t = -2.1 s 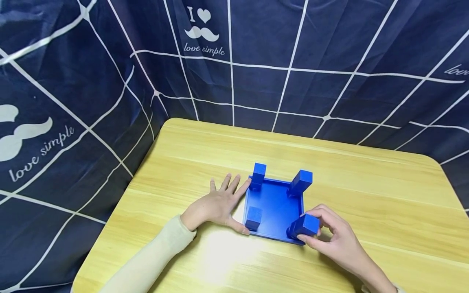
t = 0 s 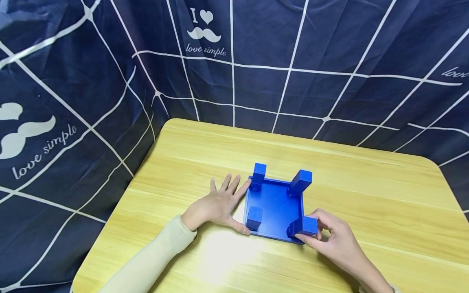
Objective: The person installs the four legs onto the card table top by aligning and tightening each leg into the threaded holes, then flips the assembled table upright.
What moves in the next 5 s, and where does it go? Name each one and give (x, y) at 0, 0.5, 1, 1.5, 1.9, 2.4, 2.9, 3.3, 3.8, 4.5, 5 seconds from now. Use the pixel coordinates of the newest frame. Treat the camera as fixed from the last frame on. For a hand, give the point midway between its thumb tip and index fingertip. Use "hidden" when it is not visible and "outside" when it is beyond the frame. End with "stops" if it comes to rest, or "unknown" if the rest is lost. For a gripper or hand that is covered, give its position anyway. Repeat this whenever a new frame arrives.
right hand: (309, 234) (307, 233) (304, 229) (310, 235) (310, 230) (306, 231) (309, 235) (310, 235) (316, 228) (306, 208) (305, 212)

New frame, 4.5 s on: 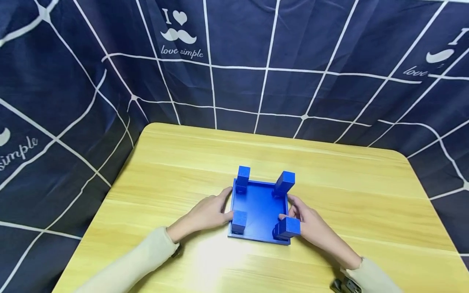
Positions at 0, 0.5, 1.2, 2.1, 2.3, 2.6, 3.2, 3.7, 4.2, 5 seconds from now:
blue square table top: (260, 211) (259, 212) (262, 207) (264, 194) (267, 189) (265, 188) (268, 198) (269, 199) (269, 201) hidden
left hand: (241, 200) (241, 197) (242, 189) (240, 194) (241, 191) (239, 194) (239, 197) (239, 194) (244, 190) unknown
right hand: (290, 206) (289, 211) (294, 207) (297, 204) (302, 205) (302, 200) (310, 202) (314, 203) (312, 197) unknown

